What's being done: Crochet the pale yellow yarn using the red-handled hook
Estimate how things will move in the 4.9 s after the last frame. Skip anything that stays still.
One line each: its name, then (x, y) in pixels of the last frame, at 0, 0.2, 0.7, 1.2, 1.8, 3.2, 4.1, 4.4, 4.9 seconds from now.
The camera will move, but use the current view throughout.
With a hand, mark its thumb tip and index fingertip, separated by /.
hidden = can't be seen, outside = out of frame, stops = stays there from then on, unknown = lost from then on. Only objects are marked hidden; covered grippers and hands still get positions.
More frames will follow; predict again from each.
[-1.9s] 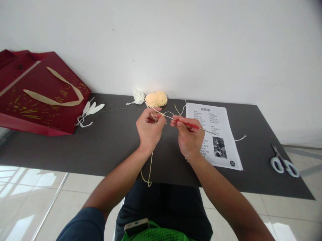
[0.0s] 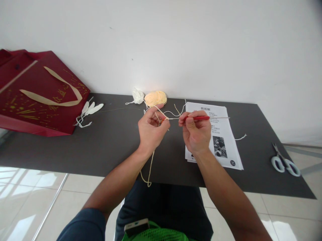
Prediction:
red-handled crochet hook: (198, 118) (197, 121) (186, 137) (182, 138) (191, 119) (200, 117) (195, 114) (198, 124) (194, 116)
pale yellow yarn crochet piece: (167, 119) (166, 119) (164, 116) (163, 114) (164, 115) (171, 131) (170, 130) (169, 135) (170, 133)
left hand: (169, 120)/(164, 106) (168, 120)/(163, 106) (164, 116)/(158, 107) (166, 115)/(160, 104) (168, 117)/(165, 104) (170, 132)/(178, 118) (169, 132)/(176, 120) (168, 136)/(176, 127) (170, 137)/(177, 125)
right hand: (188, 117)/(190, 117) (185, 120)/(188, 119) (170, 132)/(173, 129) (170, 131)/(171, 126) (180, 118)/(183, 116) (190, 121)/(190, 120) (186, 115)/(187, 118) (185, 130)/(186, 129) (186, 117)/(187, 119)

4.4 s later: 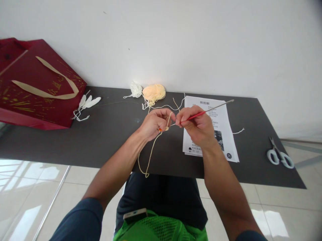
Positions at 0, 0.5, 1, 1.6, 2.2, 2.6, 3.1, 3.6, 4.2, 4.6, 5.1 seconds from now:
red-handled crochet hook: (195, 115) (191, 107) (188, 109) (185, 110) (183, 115) (180, 127) (188, 111) (193, 108) (198, 108) (197, 107) (190, 106)
pale yellow yarn crochet piece: (167, 128) (167, 126) (165, 111) (163, 109) (164, 106) (163, 106) (163, 108) (163, 108) (165, 115) (166, 121) (166, 122)
left hand: (165, 129)/(173, 120) (167, 129)/(174, 118) (169, 115)/(165, 110) (169, 111)/(165, 98) (168, 108)/(163, 95) (165, 105)/(162, 96) (168, 110)/(166, 96) (168, 109)/(165, 95) (169, 117)/(172, 105) (168, 124)/(174, 114) (168, 124)/(170, 117)
right hand: (181, 122)/(183, 121) (183, 108)/(185, 111) (183, 104)/(181, 108) (180, 105)/(180, 109) (174, 111)/(174, 106) (169, 120)/(168, 112) (178, 110)/(180, 108) (184, 107)/(187, 107) (188, 109)/(191, 108) (188, 111)/(190, 109) (185, 106)/(186, 108)

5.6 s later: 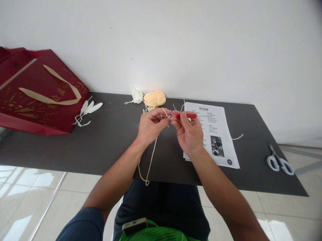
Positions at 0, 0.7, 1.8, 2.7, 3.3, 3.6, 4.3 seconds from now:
red-handled crochet hook: (187, 115) (184, 117) (185, 116) (185, 116) (192, 117) (192, 117) (191, 124)
left hand: (172, 119)/(172, 112) (170, 122)/(169, 106) (170, 119)/(167, 108) (165, 116)/(165, 109) stops
right hand: (181, 112)/(178, 114) (180, 114)/(178, 114) (182, 112)/(180, 114) (181, 113)/(180, 115) (185, 113)/(185, 115) (186, 114)/(186, 116) (180, 122)/(184, 119)

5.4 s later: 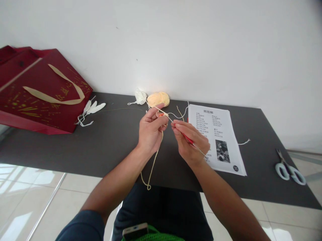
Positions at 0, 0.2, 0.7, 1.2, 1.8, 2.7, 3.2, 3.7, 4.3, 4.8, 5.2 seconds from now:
red-handled crochet hook: (187, 139) (183, 141) (195, 121) (198, 127) (197, 129) (201, 118) (193, 119) (192, 120) (192, 122) (183, 139) (188, 131)
pale yellow yarn crochet piece: (165, 115) (166, 115) (168, 118) (167, 118) (167, 118) (171, 125) (168, 119) (167, 119) (167, 117) stops
left hand: (170, 117)/(165, 105) (170, 116)/(167, 106) (173, 121)/(172, 108) (171, 120)/(169, 108) (171, 119)/(168, 108) (173, 129)/(175, 122) (172, 120)/(171, 117) (173, 121)/(172, 111) (172, 119)/(170, 106) (170, 114)/(166, 105) (171, 116)/(168, 106)
right hand: (175, 132)/(176, 126) (172, 133)/(172, 128) (185, 120)/(187, 119) (184, 125)/(187, 123) (184, 127)/(186, 124) (195, 117)/(196, 118) (188, 114)/(187, 116) (187, 114)/(185, 118) (187, 116)/(187, 119) (171, 133)/(173, 124) (177, 127)/(179, 122)

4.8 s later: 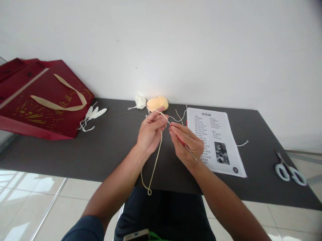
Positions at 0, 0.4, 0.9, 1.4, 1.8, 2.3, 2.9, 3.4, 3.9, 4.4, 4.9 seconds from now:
red-handled crochet hook: (182, 141) (186, 134) (193, 122) (199, 125) (199, 124) (194, 126) (188, 121) (199, 103) (198, 105) (205, 110) (205, 111)
pale yellow yarn crochet piece: (165, 118) (166, 120) (166, 121) (168, 126) (169, 133) (168, 140) (171, 122) (179, 104) (180, 104) (182, 107) (183, 110)
left hand: (168, 118)/(165, 110) (169, 119)/(167, 111) (171, 123)/(170, 111) (171, 129)/(173, 115) (171, 137)/(177, 126) (168, 145)/(177, 138) (174, 124)/(173, 119) (183, 106)/(183, 99) (185, 106)/(182, 92) (188, 110)/(185, 94) (188, 110)/(184, 98)
right hand: (170, 136)/(171, 128) (175, 130)/(177, 126) (185, 121)/(189, 120) (188, 124)/(193, 123) (188, 126)/(192, 124) (185, 130)/(189, 126) (185, 118)/(187, 120) (190, 101)/(191, 101) (189, 103)/(191, 102) (196, 107)/(196, 105) (195, 108)/(196, 107)

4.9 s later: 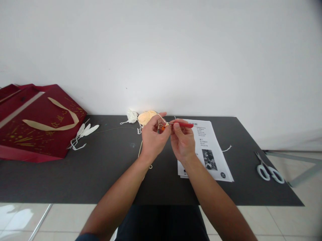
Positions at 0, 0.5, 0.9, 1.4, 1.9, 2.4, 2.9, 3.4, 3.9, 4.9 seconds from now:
left hand: (171, 124)/(167, 114) (170, 128)/(169, 115) (171, 130)/(169, 115) (173, 129)/(170, 116) (172, 131)/(171, 116) (171, 130)/(169, 114) (169, 128)/(168, 116) (171, 132)/(172, 119) (169, 131)/(167, 120) (166, 130)/(167, 120)
right hand: (175, 123)/(176, 122) (172, 124)/(175, 122) (169, 126)/(173, 124) (172, 125)/(177, 123) (173, 126)/(178, 123) (173, 125)/(178, 123) (172, 125)/(177, 123) (171, 126)/(176, 123) (170, 124)/(173, 123) (167, 126)/(171, 123)

